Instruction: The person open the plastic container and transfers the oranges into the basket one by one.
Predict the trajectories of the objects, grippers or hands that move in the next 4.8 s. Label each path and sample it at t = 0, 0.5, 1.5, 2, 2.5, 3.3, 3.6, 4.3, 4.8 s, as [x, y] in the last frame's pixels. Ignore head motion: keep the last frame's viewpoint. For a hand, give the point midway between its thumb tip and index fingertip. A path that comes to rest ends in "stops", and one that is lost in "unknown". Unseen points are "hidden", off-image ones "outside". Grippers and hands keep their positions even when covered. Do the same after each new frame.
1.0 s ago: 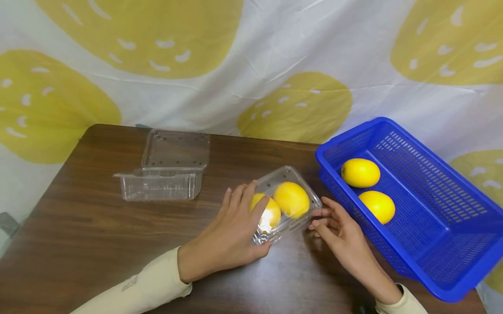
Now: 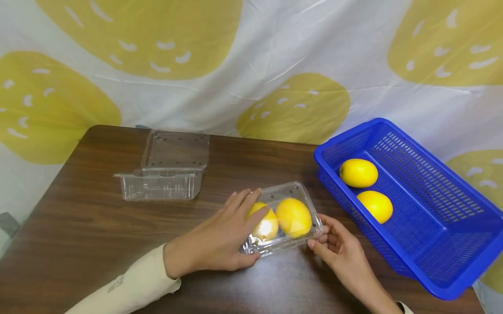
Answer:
clear plastic clamshell container: [280, 220] [278, 226] [274, 233] stops
yellow orange: [261, 222] [260, 226] [256, 231] [253, 230] [253, 230] [253, 230] [254, 230] stops
yellow orange: [294, 217] [294, 225] [289, 238] [288, 238] [288, 239] [291, 239] stops
left hand: [267, 227] [265, 232] [273, 236] [285, 239] [294, 241] [302, 242] [305, 242] [310, 245] [310, 246]
right hand: [311, 224] [310, 233] [306, 250] [305, 250] [306, 252] [309, 251] [311, 249] [312, 254] [313, 254]

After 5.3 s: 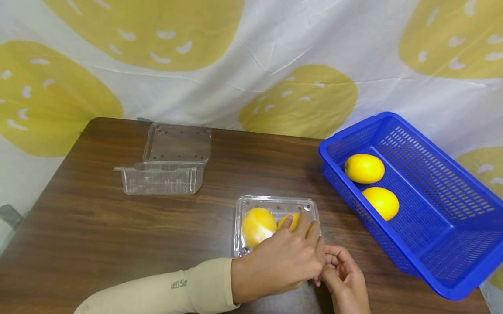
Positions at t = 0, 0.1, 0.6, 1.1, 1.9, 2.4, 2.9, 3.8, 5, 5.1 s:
clear plastic clamshell container: [278, 230] [278, 230] [279, 230] [282, 229] [284, 229] [285, 229] [287, 229] stops
yellow orange: [259, 228] [259, 228] [259, 228] [262, 227] [264, 227] [266, 228] [268, 227] stops
yellow orange: [295, 234] [295, 234] [295, 234] [299, 232] [302, 233] [303, 233] [304, 233] stops
left hand: [316, 244] [317, 244] [317, 248] [316, 241] [306, 240] [297, 241] [289, 240] [276, 244] [265, 242] [265, 242]
right hand: [316, 253] [316, 253] [318, 252] [320, 248] [321, 247] [323, 247] [324, 248] stops

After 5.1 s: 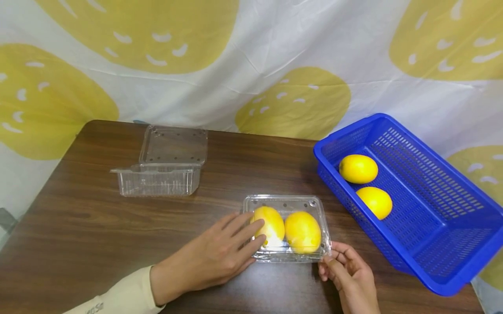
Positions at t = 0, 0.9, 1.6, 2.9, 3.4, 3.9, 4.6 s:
clear plastic clamshell container: [285, 229] [286, 227] [288, 226] [280, 222] [277, 213] [277, 211] [273, 213]
yellow orange: [267, 228] [267, 226] [268, 226] [257, 236] stops
yellow orange: [303, 232] [303, 230] [304, 230] [294, 239] stops
left hand: [261, 242] [262, 240] [263, 237] [245, 198] [244, 193] [242, 194] [240, 196]
right hand: [323, 246] [324, 238] [324, 236] [316, 241] stops

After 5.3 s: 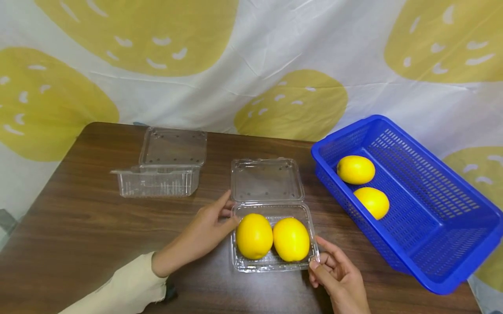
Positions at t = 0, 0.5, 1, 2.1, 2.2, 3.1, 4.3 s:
left hand: [238, 201] [240, 215] [239, 224] [243, 236] stops
right hand: [310, 244] [311, 245] [311, 245] [310, 246] [311, 246] [308, 237] [264, 232]

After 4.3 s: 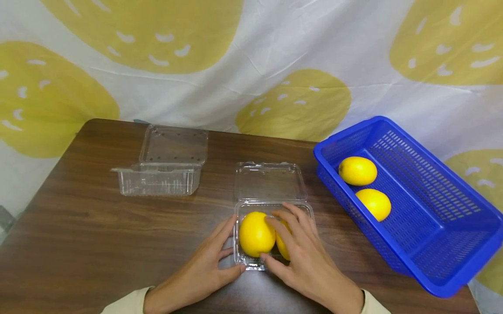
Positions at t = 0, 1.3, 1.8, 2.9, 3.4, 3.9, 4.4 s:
yellow orange: [257, 234] [257, 230] [256, 228] [257, 224] [262, 221] [280, 217] [306, 209]
right hand: [265, 232] [258, 227] [257, 225] [257, 225] [261, 222] [279, 218] [304, 211]

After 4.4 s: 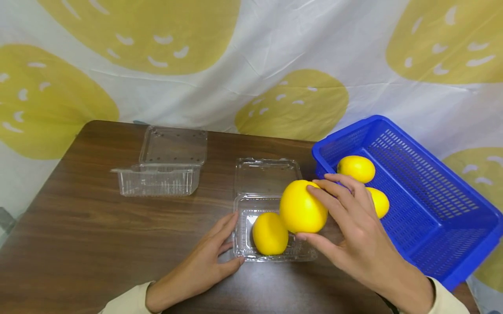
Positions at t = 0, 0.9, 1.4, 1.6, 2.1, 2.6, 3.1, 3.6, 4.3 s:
yellow orange: [303, 208] [329, 188] [343, 173] [350, 167] [364, 160] [384, 158] [397, 160] [398, 163] [397, 168]
right hand: [302, 209] [328, 189] [341, 175] [348, 168] [363, 160] [381, 156] [393, 155] [395, 156] [393, 160]

